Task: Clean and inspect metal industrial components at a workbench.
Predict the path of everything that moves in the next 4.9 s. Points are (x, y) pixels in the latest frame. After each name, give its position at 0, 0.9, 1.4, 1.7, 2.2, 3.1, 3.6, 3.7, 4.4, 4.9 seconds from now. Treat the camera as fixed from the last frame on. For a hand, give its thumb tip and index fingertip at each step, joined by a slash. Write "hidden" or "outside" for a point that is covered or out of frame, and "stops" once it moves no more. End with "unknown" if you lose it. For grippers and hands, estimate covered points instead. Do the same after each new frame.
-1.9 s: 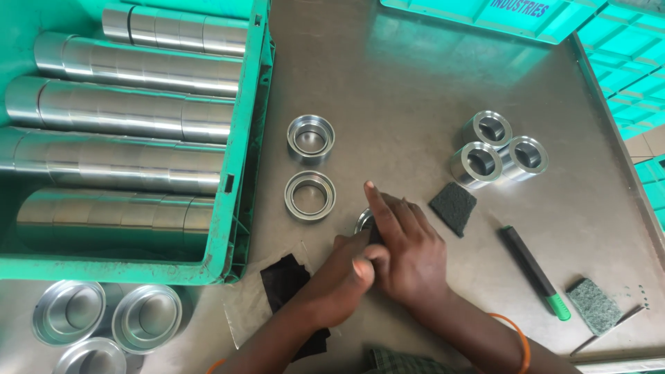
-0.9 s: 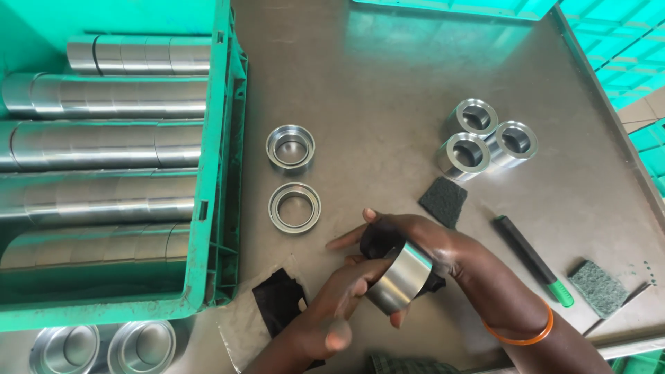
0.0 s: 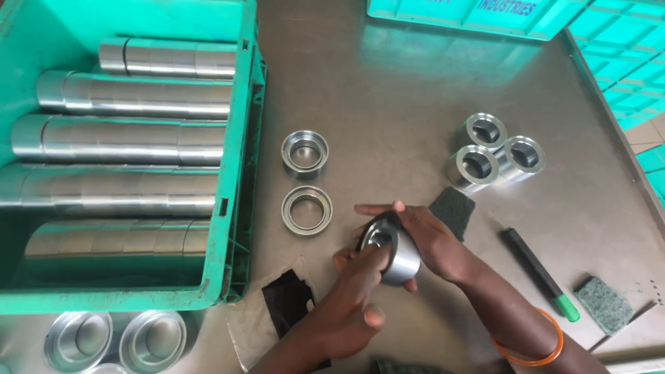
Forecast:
shiny metal ring: (391, 252) (371, 235) (389, 247) (395, 249) (402, 245) (373, 227) (362, 248) (367, 258) (314, 205) (283, 294)
short stack of metal rings: (306, 211) (306, 211) (306, 211) (306, 211) (306, 211) (306, 211) (306, 211) (306, 211) (313, 214) (355, 284)
wide black cloth: (387, 221) (380, 262) (437, 325) stops
left hand: (370, 315)/(402, 260) (340, 294)/(376, 229) (405, 309)/(408, 263) (405, 296)/(397, 259) (409, 289)/(402, 263) (338, 221)/(362, 221) (309, 213)/(365, 198) (328, 215)/(369, 200) (335, 224)/(340, 173) (351, 270)/(325, 224)
right hand: (391, 235)/(378, 193) (383, 246)/(367, 212) (404, 265)/(392, 266) (391, 253)/(370, 232) (391, 252)/(383, 221) (393, 237)/(381, 204) (386, 281)/(374, 235) (375, 308)/(357, 247) (421, 204)/(419, 191) (432, 202)/(431, 189)

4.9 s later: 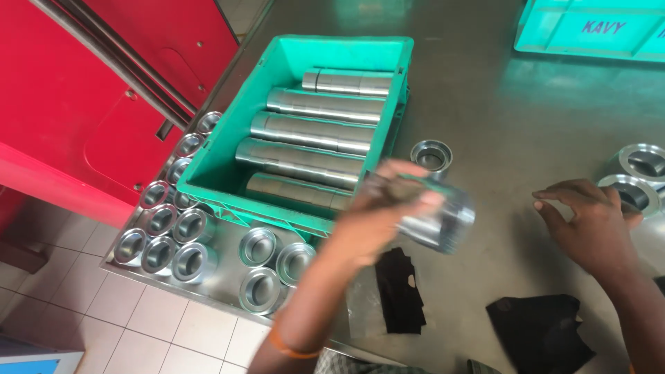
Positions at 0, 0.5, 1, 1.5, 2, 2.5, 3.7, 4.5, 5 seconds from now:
shiny metal ring: (389, 197) (232, 175) (228, 185) hidden hidden hidden hidden hidden hidden
short stack of metal rings: (439, 218) (249, 182) (251, 189) hidden hidden hidden hidden hidden hidden
dark abrasive pad: (578, 245) (578, 245) (578, 245) (578, 245) (578, 245) (578, 245) (583, 251) (248, 103) (242, 101)
left hand: (436, 203)/(424, 177) (252, 177)/(236, 158) (205, 120)/(206, 127) (311, 133)/(283, 120) (418, 226)/(410, 163) (311, 119)/(263, 114) (209, 126)/(207, 115) (149, 138)/(138, 128) (139, 131)/(130, 123)
right hand: (541, 210)/(542, 198) (565, 204)/(570, 196) (565, 201)/(572, 197) (567, 210)/(572, 198) (581, 200)/(602, 188) (573, 212)/(593, 190) (588, 247)/(604, 223) (252, 121)/(250, 111) (246, 124)/(248, 108)

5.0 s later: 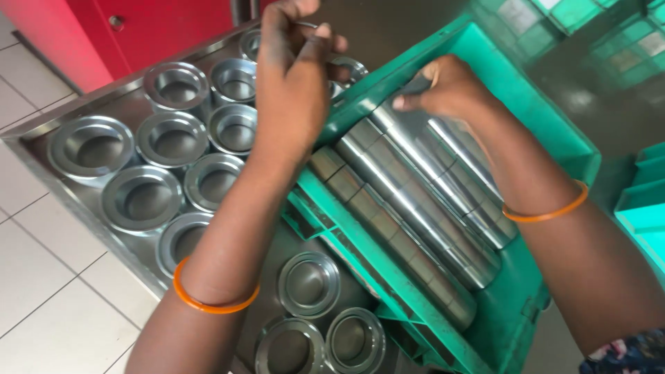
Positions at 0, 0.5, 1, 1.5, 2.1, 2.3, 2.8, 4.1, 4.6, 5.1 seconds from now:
dark abrasive pad: (415, 88) (400, 118) (419, 96) (425, 103) (398, 110) (406, 112) (402, 103) (412, 126) (629, 308) outside
left hand: (323, 31)/(316, 6) (333, 35)/(325, 10) (331, 37)/(323, 13) (333, 34)/(327, 18) (331, 33)/(327, 25) (331, 34)/(329, 28) (330, 33)/(329, 34) (330, 36)/(321, 13) (322, 23)/(318, 3) outside
right hand: (394, 114)/(398, 93) (392, 130)/(395, 101) (395, 111)/(395, 99) (409, 108)/(406, 93) (390, 117)/(400, 82) (387, 126)/(394, 92) (386, 111)/(388, 94) (401, 146)/(407, 126) (582, 309)/(555, 282) outside/(650, 370)

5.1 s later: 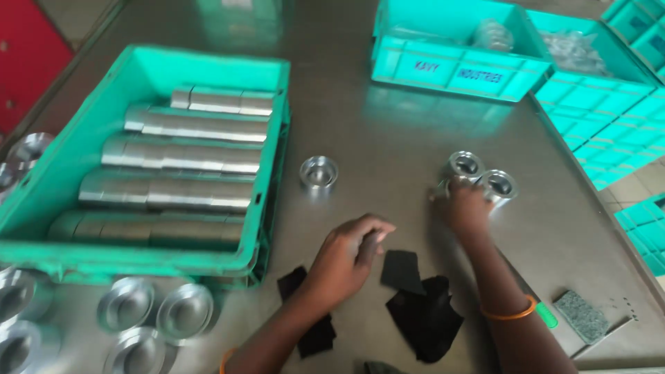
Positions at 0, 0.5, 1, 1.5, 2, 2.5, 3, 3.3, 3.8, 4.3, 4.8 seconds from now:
shiny metal ring: (458, 191) (390, 227) (406, 222) (401, 227) (345, 192) (341, 193) (347, 195) (354, 199) (341, 203) (342, 209) (363, 230)
narrow folded black cloth: (309, 317) (309, 317) (309, 317) (309, 317) (309, 317) (309, 317) (309, 317) (326, 339) (369, 293) (341, 213) (352, 205)
left hand: (377, 234)/(384, 226) (391, 239)/(394, 238) (409, 249)/(404, 234) (406, 247)/(403, 223) (363, 233)/(348, 208) (361, 240)/(340, 213) (361, 243)/(344, 218) (366, 248)/(350, 226) (359, 243)/(339, 210) (359, 255)/(360, 222) (365, 260)/(369, 227)
right hand: (435, 195)/(445, 175) (398, 225)/(387, 203) (408, 222)/(398, 195) (401, 245)/(386, 241) (377, 264)/(371, 253) (371, 274)/(365, 260) (375, 278)/(367, 261) (334, 297)/(325, 275) (380, 297)/(367, 275) (334, 189)/(336, 177) (331, 183)/(332, 197)

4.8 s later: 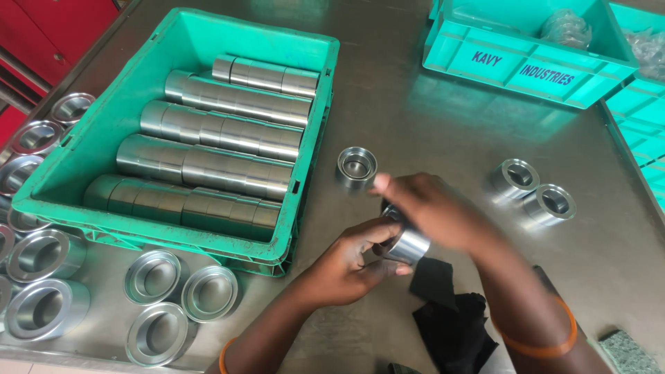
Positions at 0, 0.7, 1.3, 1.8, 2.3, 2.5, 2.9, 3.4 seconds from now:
shiny metal ring: (405, 239) (390, 204) (429, 239) (432, 238) (425, 239) (416, 235) (388, 242) (404, 239)
wide black cloth: (455, 335) (455, 335) (455, 335) (455, 335) (455, 335) (455, 335) (455, 335) (418, 292)
narrow folded black cloth: (400, 215) (349, 317) (349, 268) stops
left hand: (405, 272)/(412, 238) (399, 249)/(400, 216) (428, 279)/(424, 251) (432, 271)/(429, 250) (431, 264)/(431, 242) (428, 259)/(426, 232) (380, 215)/(388, 246) (372, 214)/(408, 241)
right hand: (377, 186)/(374, 197) (343, 285)/(333, 262) (413, 251)/(404, 217) (424, 237)/(418, 212) (416, 246)/(401, 225) (412, 250)/(396, 240) (404, 261)/(395, 236) (415, 252)/(405, 243)

